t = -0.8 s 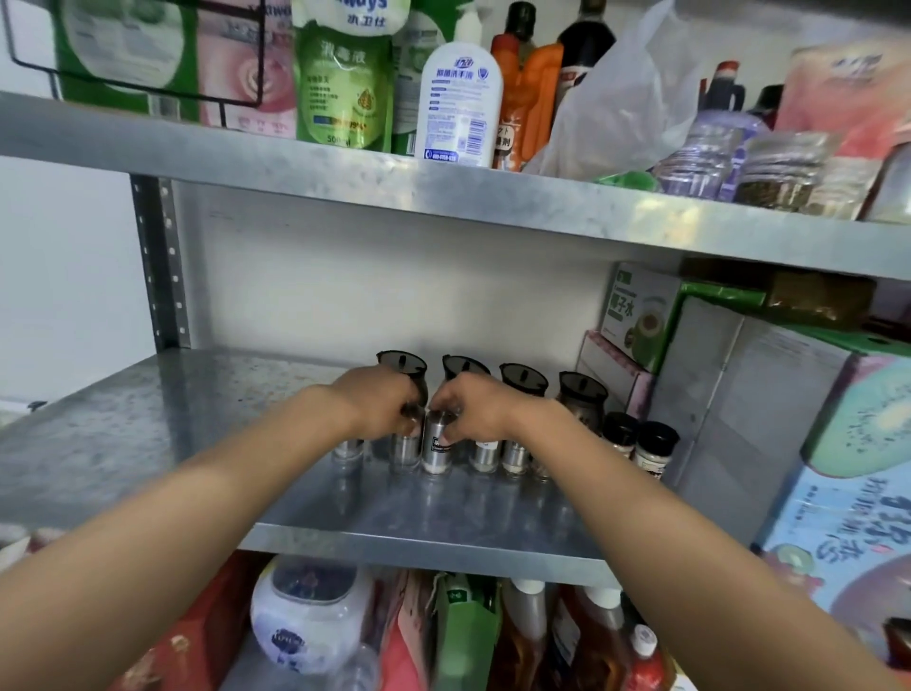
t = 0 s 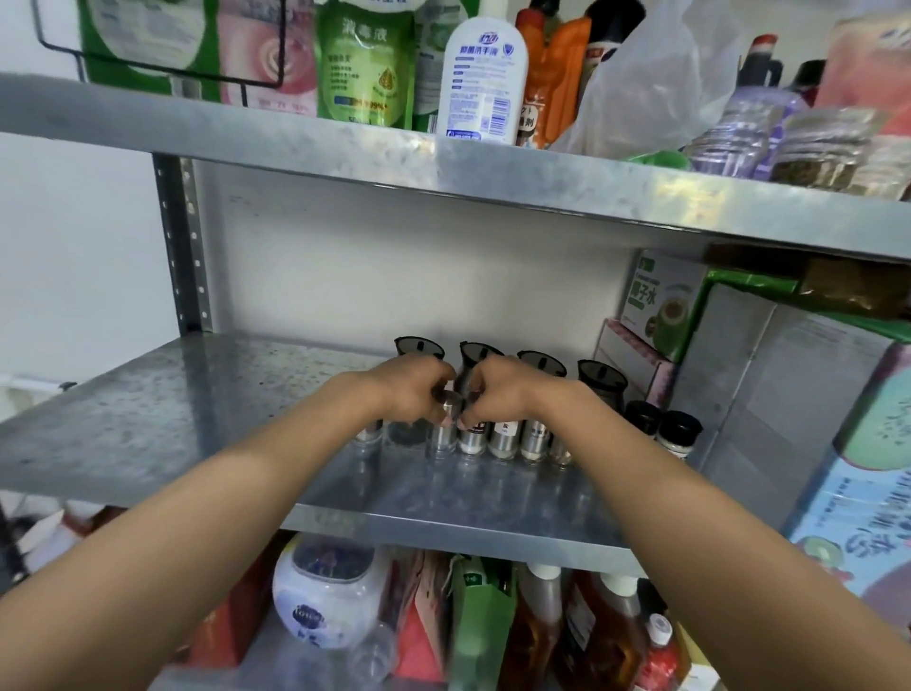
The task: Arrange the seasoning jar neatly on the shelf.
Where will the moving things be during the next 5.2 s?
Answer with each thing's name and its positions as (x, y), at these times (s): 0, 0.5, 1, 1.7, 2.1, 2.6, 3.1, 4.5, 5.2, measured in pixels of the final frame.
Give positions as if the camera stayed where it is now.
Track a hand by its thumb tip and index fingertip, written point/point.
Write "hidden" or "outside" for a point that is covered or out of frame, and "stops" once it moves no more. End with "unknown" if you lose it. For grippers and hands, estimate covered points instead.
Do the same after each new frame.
steel shaker with white label: (369, 430) (367, 412) (381, 418) (413, 419) stops
black-lidded seasoning pot: (541, 368) (541, 368) (541, 368) (539, 377) (537, 382) (544, 381) (545, 387) (539, 382) (526, 391)
black-lidded seasoning pot: (601, 385) (601, 385) (601, 385) (601, 385) (601, 388) (602, 393) (599, 389) (584, 374) (584, 374)
left hand: (450, 424)/(447, 406) (370, 404)/(378, 371) (381, 406)/(388, 394) (409, 426)/(426, 371) (458, 359)/(481, 319) (534, 354)/(548, 344) (536, 363)/(545, 367) (479, 334)/(483, 338) (422, 360)/(429, 350)
right hand: (461, 427)/(474, 409) (423, 394)/(429, 353) (441, 385)/(446, 359) (486, 367)/(491, 358) (535, 358)/(537, 357) (586, 361)/(589, 349) (593, 379)/(599, 369) (531, 353)/(535, 354) (488, 364)/(475, 357)

